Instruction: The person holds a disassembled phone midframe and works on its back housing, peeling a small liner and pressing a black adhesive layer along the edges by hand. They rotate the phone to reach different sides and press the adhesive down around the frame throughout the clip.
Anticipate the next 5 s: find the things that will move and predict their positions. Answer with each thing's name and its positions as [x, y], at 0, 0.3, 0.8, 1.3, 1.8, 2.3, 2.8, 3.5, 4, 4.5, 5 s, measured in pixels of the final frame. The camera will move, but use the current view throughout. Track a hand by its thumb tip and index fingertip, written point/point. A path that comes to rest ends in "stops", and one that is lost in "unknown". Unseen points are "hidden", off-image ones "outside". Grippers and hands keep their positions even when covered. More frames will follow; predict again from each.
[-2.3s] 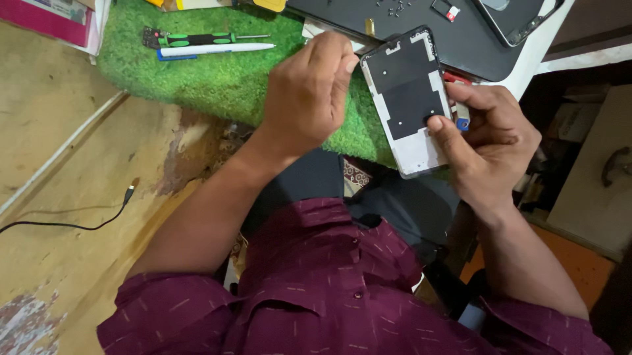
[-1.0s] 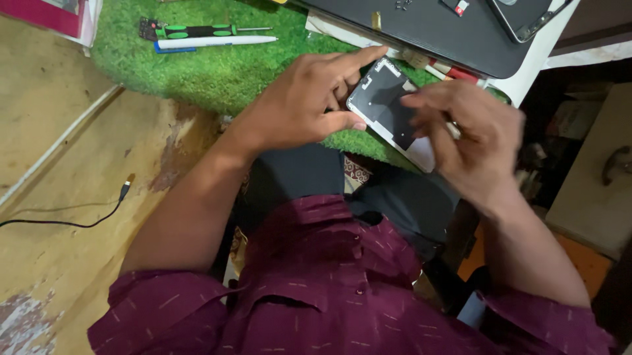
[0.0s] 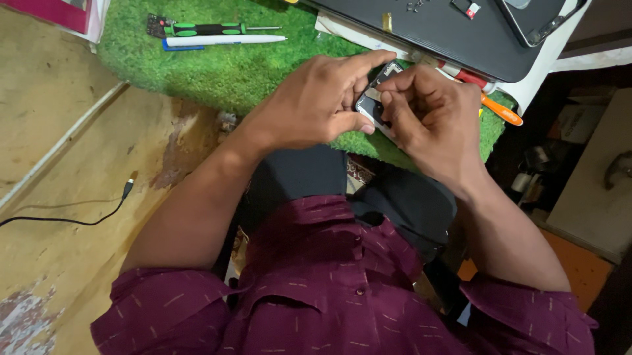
black and silver phone midframe: [407, 116] [406, 118] [407, 115] [406, 113] [406, 114] [406, 115] [404, 124] [420, 107] [420, 111] stops
small blade tool with blue handle: [376, 96] [372, 98] [369, 106] [370, 102] [372, 99] [371, 102] [388, 94] [413, 82] [414, 60] [413, 62] [409, 64]
left hand: [368, 131]/[392, 51] [372, 132]/[393, 52] [373, 128]/[392, 49] [372, 128]/[391, 49] [370, 128]/[397, 49] [371, 130]/[397, 49] [372, 132]/[405, 50] [396, 93]/[403, 39] [398, 102]/[405, 39] [397, 102]/[409, 46] [395, 100]/[410, 41]
right hand: [389, 91]/[384, 94] [384, 91]/[381, 93] [383, 102]/[380, 104] [383, 97]/[382, 99] [386, 92]/[384, 95] [384, 96]/[384, 100] [393, 116]/[375, 107] [422, 83]/[419, 81] [429, 57]/[428, 57] [433, 61]/[431, 64] [429, 60]/[420, 67]

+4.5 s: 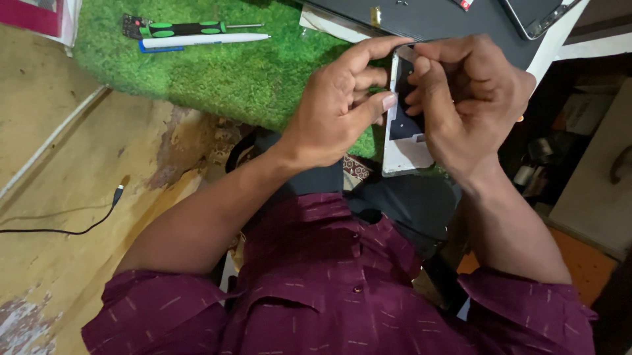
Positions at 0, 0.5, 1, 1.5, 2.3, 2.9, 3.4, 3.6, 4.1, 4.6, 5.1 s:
small blade tool with blue handle: [408, 55] [402, 58] [407, 58] [410, 57] [407, 58] [399, 63] [392, 87] [397, 76] [404, 52] [398, 61] [468, 94]
left hand: [392, 98]/[404, 37] [390, 95]/[404, 33] [386, 101]/[396, 42] [390, 98]/[399, 37] [392, 98]/[404, 33] [390, 99]/[400, 39] [392, 93]/[396, 29] [393, 97]/[401, 31] [391, 98]/[394, 32] [389, 101]/[394, 38] [397, 102]/[392, 65]
right hand: [429, 54]/[426, 57] [424, 54]/[415, 61] [431, 51]/[421, 55] [433, 46]/[422, 50] [428, 49]/[421, 52] [418, 58]/[410, 64] [406, 87]/[407, 87] [417, 68]/[411, 74] [425, 42]/[418, 46] [415, 50]/[413, 56] [510, 79]/[489, 78]

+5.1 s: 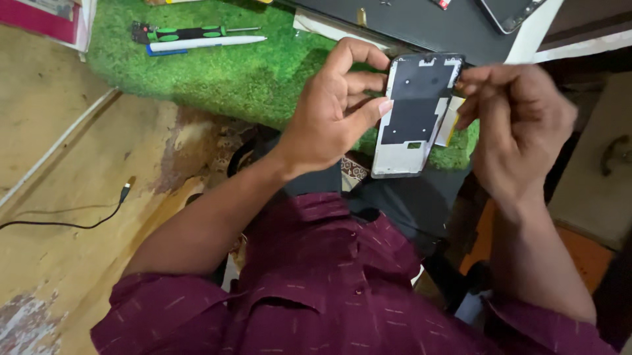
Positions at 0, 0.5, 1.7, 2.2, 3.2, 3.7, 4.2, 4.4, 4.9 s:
black and silver phone midframe: [415, 116] [426, 119] [429, 128] [429, 127] [423, 129] [434, 126] [429, 130] stops
small blade tool with blue handle: [456, 91] [471, 132] [475, 150] [475, 149] [469, 154] [483, 148] [477, 151] [483, 146] [482, 145]
left hand: [390, 101]/[384, 66] [409, 80]/[402, 59] [409, 74]/[408, 64] [394, 60]/[398, 66] [400, 71]/[391, 97] [405, 104]/[415, 73] [404, 85]/[405, 86] [404, 99]/[409, 78] [401, 93]/[402, 92]
right hand: [495, 75]/[475, 75] [443, 118]/[454, 119] [447, 133]/[457, 139] [447, 129]/[456, 135] [442, 133]/[453, 142] [452, 126]/[463, 135] [446, 132]/[457, 140] [453, 129]/[463, 135] [448, 129]/[460, 136]

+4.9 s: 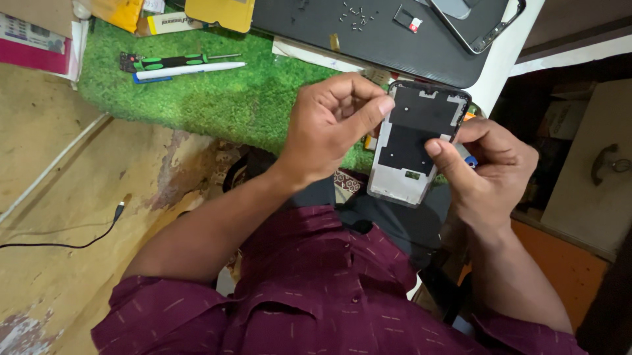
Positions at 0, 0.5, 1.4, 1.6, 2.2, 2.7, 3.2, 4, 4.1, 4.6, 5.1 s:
small blade tool with blue handle: [468, 158] [468, 160] [473, 162] [469, 168] [463, 172] [459, 174] [460, 174] [474, 167] stops
left hand: [386, 109]/[388, 107] [383, 105]/[384, 115] [383, 112]/[395, 102] [385, 111]/[393, 105] [383, 109]/[389, 110] [383, 123]/[383, 111] [383, 123]/[387, 110] [386, 129]/[391, 112] [384, 124]/[388, 115] [385, 120]/[385, 119] [380, 108]/[376, 126]
right hand: [435, 142]/[447, 148] [433, 144]/[444, 152] [438, 143]/[451, 150] [434, 146]/[450, 156] [430, 149]/[451, 163] [427, 150]/[449, 164] [428, 149]/[450, 163] [437, 146]/[451, 155] [436, 147]/[450, 154] stops

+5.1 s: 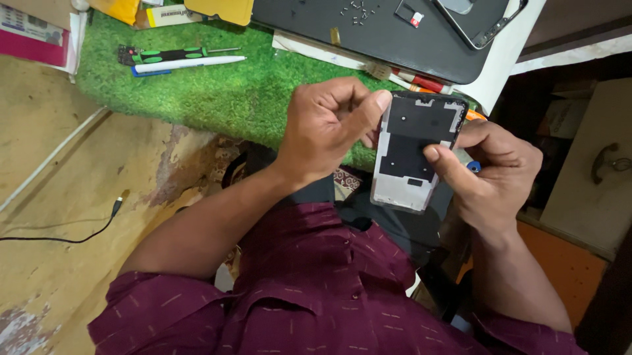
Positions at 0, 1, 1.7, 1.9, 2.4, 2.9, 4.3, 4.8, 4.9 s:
black and silver phone midframe: [416, 150] [425, 143] [418, 119] [418, 118] [417, 119] [416, 119] [418, 116] [415, 111] [415, 111]
small blade tool with blue handle: [470, 163] [477, 158] [507, 98] [425, 105] [401, 102] [400, 103] [399, 106] stops
left hand: [381, 105]/[376, 123] [389, 138]/[394, 108] [390, 146]/[390, 56] [389, 145]/[391, 58] [385, 144]/[393, 63] [386, 143]/[392, 60] [390, 139]/[397, 56] [388, 136]/[388, 46] [389, 135]/[388, 46]
right hand: [433, 147]/[446, 154] [440, 142]/[451, 147] [502, 95]/[501, 80] [441, 111]/[452, 95] [419, 110]/[417, 107] [416, 108]/[415, 104] [419, 104]/[413, 109] [411, 124]/[400, 120] [409, 131]/[398, 120]

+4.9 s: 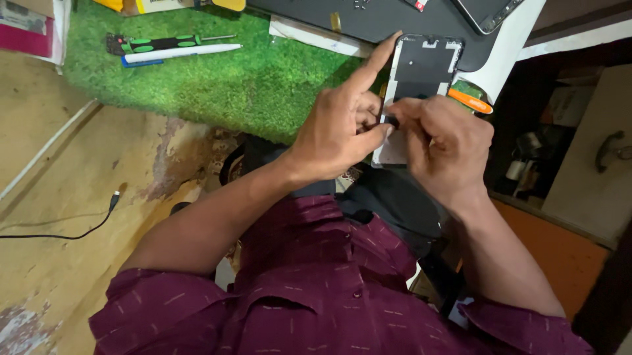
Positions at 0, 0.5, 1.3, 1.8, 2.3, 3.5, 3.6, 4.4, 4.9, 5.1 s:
small blade tool with blue handle: [396, 95] [394, 96] [401, 90] [397, 94] [392, 99] [449, 125] [448, 133] [453, 143] [461, 139] [457, 142]
left hand: [390, 125]/[388, 32] [391, 128]/[394, 38] [394, 127]/[393, 38] [390, 125]/[385, 35] [390, 125]/[382, 39] [381, 101]/[387, 78] [383, 87]/[388, 81] [381, 80]/[380, 79] [388, 119]/[386, 80] [388, 97]/[386, 83]
right hand: [410, 120]/[399, 110] [414, 95]/[409, 92] [418, 87]/[414, 87] [406, 116]/[398, 110] [411, 97]/[406, 94] [427, 121]/[438, 120] [424, 129]/[435, 128] [421, 134]/[443, 134] [429, 130]/[444, 130] [425, 134]/[441, 135]

